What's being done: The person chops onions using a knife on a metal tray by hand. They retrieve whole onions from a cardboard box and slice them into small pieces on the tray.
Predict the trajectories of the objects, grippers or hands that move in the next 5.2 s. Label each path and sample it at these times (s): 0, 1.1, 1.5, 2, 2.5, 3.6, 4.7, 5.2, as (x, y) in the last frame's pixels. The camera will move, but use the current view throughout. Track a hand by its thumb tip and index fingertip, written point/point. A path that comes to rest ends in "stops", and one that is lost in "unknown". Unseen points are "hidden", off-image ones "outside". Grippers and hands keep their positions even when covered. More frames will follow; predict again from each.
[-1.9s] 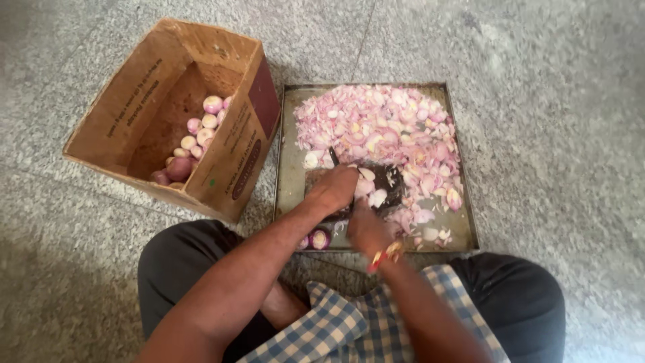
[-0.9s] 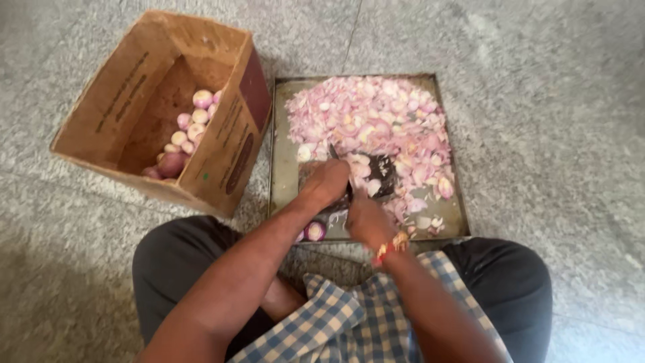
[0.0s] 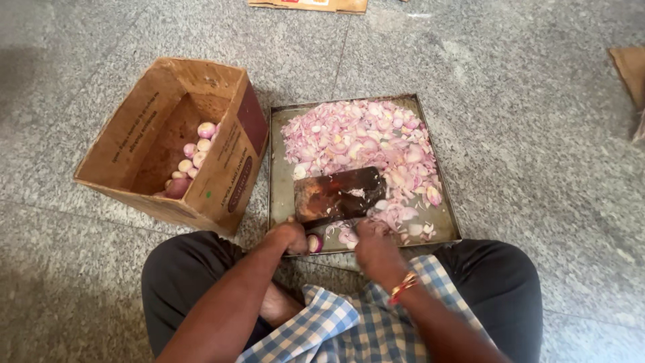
black knife: hidden (330, 211) (330, 211) (329, 206) (324, 200) (328, 200) (336, 204) (329, 198)
peeled red onion: (297, 243) (315, 204) (318, 204) (318, 199) (320, 197) (324, 193) (331, 194) (333, 193)
left hand: (303, 254)/(293, 244) (316, 208)/(316, 198) (318, 201)/(319, 203) (318, 205)/(320, 205) (318, 203)/(322, 200) (325, 195)/(325, 196) (328, 198)/(334, 195) (330, 198)/(335, 195)
right hand: (364, 242)/(364, 226) (341, 244)/(348, 230) (345, 242)/(348, 227) (343, 232)/(348, 212) (334, 225)/(341, 209) (336, 233)/(341, 214) (346, 234)/(351, 218) (335, 224)/(340, 212)

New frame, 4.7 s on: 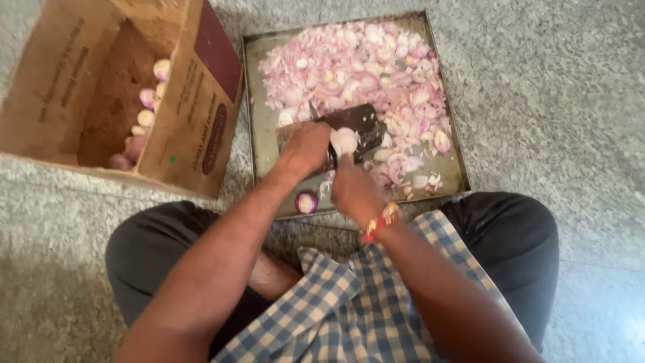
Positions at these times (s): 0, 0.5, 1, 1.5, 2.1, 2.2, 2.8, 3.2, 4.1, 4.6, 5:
black knife: (332, 150) (324, 143) (327, 148) (321, 151) (343, 152) (375, 143) (337, 156) (338, 164) (323, 150) stops
peeled red onion: (326, 141) (328, 141) (323, 138) (303, 137) hidden hidden hidden hidden hidden hidden hidden
peeled red onion: (306, 202) (306, 202) (306, 202) (306, 202) (309, 185) (307, 184) (322, 144) (318, 143) (320, 144) (325, 144) (314, 139)
left hand: (322, 144)/(329, 139) (325, 144)/(330, 139) (318, 140)/(326, 134) (307, 144)/(306, 136) (317, 185)/(317, 180) (313, 194)/(312, 187) (316, 151)/(317, 140) (313, 146)/(314, 146) (313, 149)/(320, 147) (318, 152)/(320, 147) (312, 141)/(316, 139)
right hand: (344, 185)/(350, 166) (332, 175)/(337, 159) (335, 176)/(343, 154) (337, 176)/(340, 163) (364, 192)/(367, 176) (380, 183)/(389, 162) (347, 197)/(357, 178) (358, 198)/(358, 184) (338, 181)/(345, 152) (332, 177)/(340, 153) (331, 182)/(339, 157)

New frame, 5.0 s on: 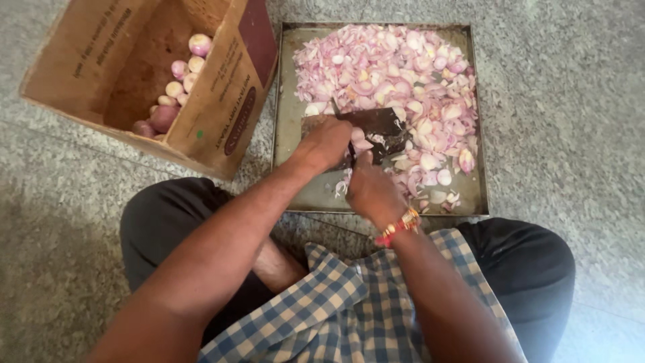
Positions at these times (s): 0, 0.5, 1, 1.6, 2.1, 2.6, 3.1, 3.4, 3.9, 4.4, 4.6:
black knife: (351, 148) (358, 150) (360, 149) (361, 150) (356, 146) (356, 145) (359, 152) (358, 153) (373, 163) (402, 163) (383, 167)
peeled red onion: (346, 139) (351, 140) (355, 137) (358, 137) (355, 135) (360, 138) (358, 138) (352, 136) (327, 112) hidden hidden
small peeled onion: (306, 167) (306, 167) (306, 167) (306, 167) (306, 167) (306, 167) (306, 167) (306, 167) (306, 167) (301, 166) (292, 161)
left hand: (346, 142)/(350, 140) (348, 146)/(349, 140) (352, 134)/(354, 134) (358, 131)/(359, 134) (356, 136)/(354, 138) (360, 132)/(360, 135) (359, 137)/(358, 134) (350, 139)/(356, 136) (327, 135)/(326, 105) (316, 177)/(305, 141) (300, 161)/(296, 149)
right hand: (357, 185)/(368, 161) (369, 183)/(375, 165) (363, 189)/(379, 158) (360, 191)/(378, 163) (361, 180)/(372, 162) (358, 184)/(369, 164) (363, 178)/(375, 161) (368, 184)/(377, 166) (380, 193)/(386, 177) (400, 203)/(415, 185) (387, 204)/(400, 184)

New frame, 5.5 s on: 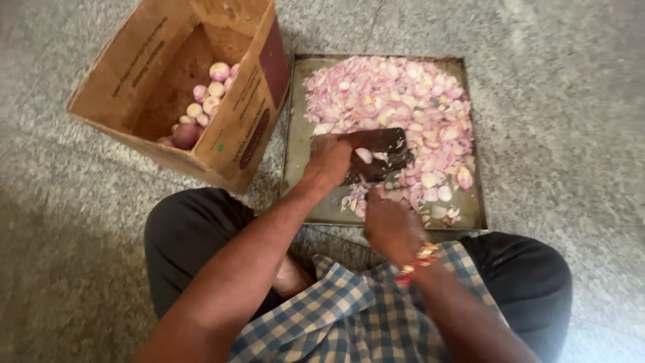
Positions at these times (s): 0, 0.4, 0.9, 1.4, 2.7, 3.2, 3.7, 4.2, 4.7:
black knife: (365, 186) (354, 172) (347, 160) (358, 175) (356, 162) (388, 157) (446, 158) (505, 153) (498, 147)
small peeled onion: (348, 156) (348, 164) (351, 161) (356, 160) (363, 153) hidden hidden hidden hidden
left hand: (342, 157)/(343, 157) (343, 159)/(345, 160) (348, 165)/(347, 165) (353, 156)/(356, 157) (361, 150)/(362, 150) (339, 157)/(340, 130) (337, 189)/(349, 133) (386, 213)/(351, 186) (444, 217)/(445, 199)
right hand: (375, 218)/(379, 195) (363, 203)/(370, 176) (355, 195)/(364, 175) (366, 208)/(375, 188) (357, 194)/(373, 173) (397, 195)/(408, 176) (438, 202)/(457, 182) (479, 190)/(490, 185) (474, 186)/(480, 180)

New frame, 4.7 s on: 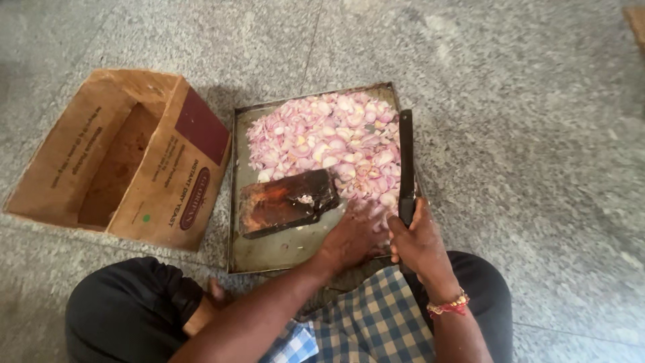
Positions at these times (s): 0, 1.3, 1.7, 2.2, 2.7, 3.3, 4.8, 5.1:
black knife: (407, 173) (390, 180) (384, 184) (359, 196) (371, 194) (360, 196) (353, 190) (352, 194)
dark wooden cutting block: (288, 202) (288, 202) (286, 205) (305, 216) (312, 215) stops
pile of sliced onions: (331, 143) (318, 138) stops
handful of three peeled onions: hidden hidden hidden hidden hidden (130, 200) (250, 222) (250, 222)
left hand: (384, 248)/(385, 228) (353, 147)/(361, 123) (260, 241)/(270, 180) (280, 249)/(287, 194) (128, 140)/(125, 122) (156, 197)/(168, 192) (197, 171)/(199, 162) (123, 160)/(125, 158)
right hand: (389, 218)/(398, 209) (375, 213)/(384, 213) (368, 219)/(375, 213) (359, 235)/(374, 219) (365, 232)/(382, 222) (355, 233)/(366, 227) (346, 229)/(360, 218) (346, 231)/(360, 225)

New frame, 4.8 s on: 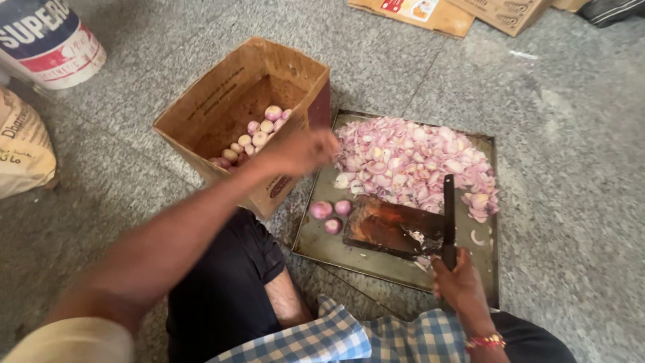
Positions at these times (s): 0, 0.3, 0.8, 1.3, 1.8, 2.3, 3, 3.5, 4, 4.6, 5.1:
black knife: (450, 224) (440, 227) (431, 231) (438, 224) (444, 222) (449, 224) (433, 233) (409, 235) (398, 245) stops
handful of peeled onions: hidden hidden (233, 169) (237, 161) (245, 152) (329, 182) (330, 222) stops
peeled red onion: hidden hidden hidden hidden hidden hidden (333, 183) (393, 230) (387, 230) (387, 232) (389, 237)
left hand: (333, 157)/(336, 151) (259, 124)/(259, 122) (265, 178)/(261, 179) (268, 177)/(260, 178) (268, 152)/(269, 152) (345, 173)/(351, 165) (337, 200)/(333, 175) (386, 245)/(394, 214) (380, 230)/(383, 230) (388, 231)/(389, 227) (386, 240)/(386, 232)
right hand: (432, 257)/(445, 252) (424, 258)/(437, 258) (418, 262)/(430, 261) (424, 255)/(434, 254) (429, 253)/(438, 251) (432, 252)/(439, 250) (423, 266)/(435, 263) (402, 272)/(420, 264) (399, 275)/(410, 262) (395, 267)/(406, 260) (398, 271)/(413, 257)

